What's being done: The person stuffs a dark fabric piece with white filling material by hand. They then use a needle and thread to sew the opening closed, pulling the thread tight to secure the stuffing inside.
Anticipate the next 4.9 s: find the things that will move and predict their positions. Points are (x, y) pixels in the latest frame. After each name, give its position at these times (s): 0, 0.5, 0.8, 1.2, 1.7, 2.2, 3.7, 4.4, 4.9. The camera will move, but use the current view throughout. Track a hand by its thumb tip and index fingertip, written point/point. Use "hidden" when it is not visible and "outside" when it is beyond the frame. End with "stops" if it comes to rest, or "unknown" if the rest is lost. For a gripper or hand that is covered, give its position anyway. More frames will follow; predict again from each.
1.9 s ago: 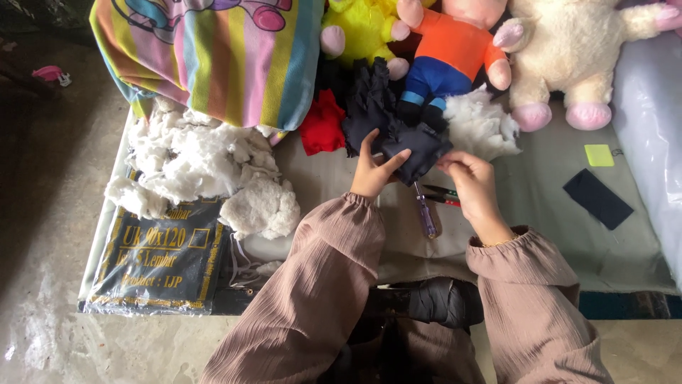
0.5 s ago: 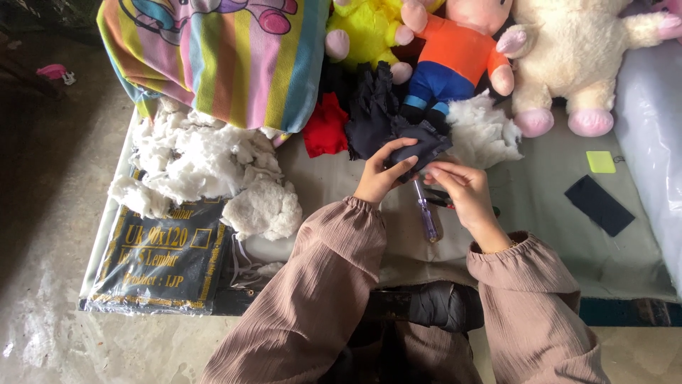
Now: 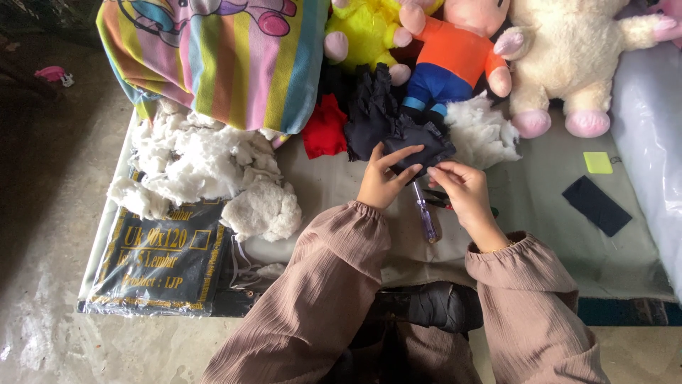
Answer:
dark navy stuffed fabric piece: (419, 147) (423, 157) (424, 158) (423, 159) (424, 158) (421, 152) (412, 153) (413, 159) (423, 166)
left hand: (423, 167)/(418, 146) (423, 175)/(418, 165) (421, 177)/(418, 168) (425, 178)/(419, 172) (422, 172)/(420, 169) (416, 170)/(416, 165) (428, 176)/(425, 173) stops

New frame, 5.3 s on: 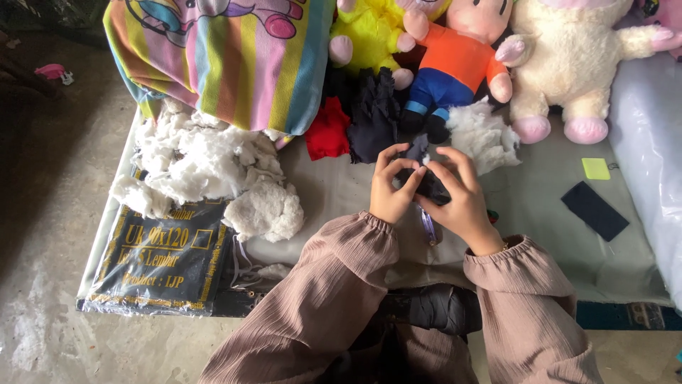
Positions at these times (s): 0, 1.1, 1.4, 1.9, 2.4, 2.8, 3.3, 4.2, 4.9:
dark navy stuffed fabric piece: (424, 176) (421, 180) (420, 174) (423, 175) (420, 183) (418, 184) stops
left hand: (424, 171)/(420, 170) (435, 182)/(425, 168) (436, 182)/(426, 162) (432, 177)/(423, 163) (432, 174)/(423, 173) (431, 175)/(422, 174) (429, 172)/(420, 169) (424, 175)/(417, 159) (417, 164)/(412, 169)
right hand: (414, 188)/(426, 162) (443, 174)/(439, 173) (456, 167)/(443, 171) (456, 164)/(440, 165) (419, 185)/(429, 170) (418, 186)/(423, 178) (422, 184)/(429, 184) (430, 174)/(432, 173) (431, 172)/(430, 174)

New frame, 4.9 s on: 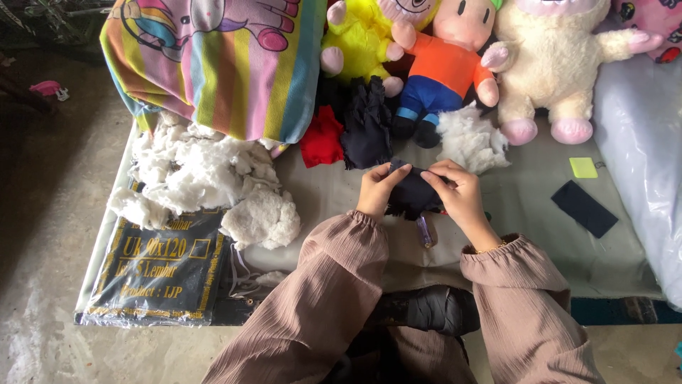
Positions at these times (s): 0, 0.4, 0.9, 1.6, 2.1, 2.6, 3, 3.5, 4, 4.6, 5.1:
dark navy stuffed fabric piece: (412, 191) (413, 192) (412, 169) (403, 158) (401, 158) (409, 163) (422, 188) (427, 186) (383, 150) (371, 155) (371, 155)
black and red thread snips: (437, 205) (437, 205) (437, 205) (442, 195) (457, 175) (458, 177) (463, 175) (471, 172) (454, 178) (432, 185) hidden
left hand: (410, 166)/(406, 171) (411, 168)/(408, 173) (398, 156)/(399, 152) (406, 163)/(394, 152) (385, 148)/(384, 143) (395, 153)/(389, 147) (425, 175)/(417, 169) (423, 184)/(418, 173) (376, 157)/(363, 138) (348, 157)/(334, 138) (329, 146)/(290, 139)
right hand: (424, 174)/(423, 176) (426, 174)/(427, 178) (426, 174)/(428, 170) (436, 208)/(439, 189) (445, 156)/(437, 174) (444, 164)/(444, 154) (437, 167)/(446, 154) (454, 162)/(459, 161) (442, 164)/(435, 162) (418, 177)/(416, 176) (384, 166)/(395, 153)

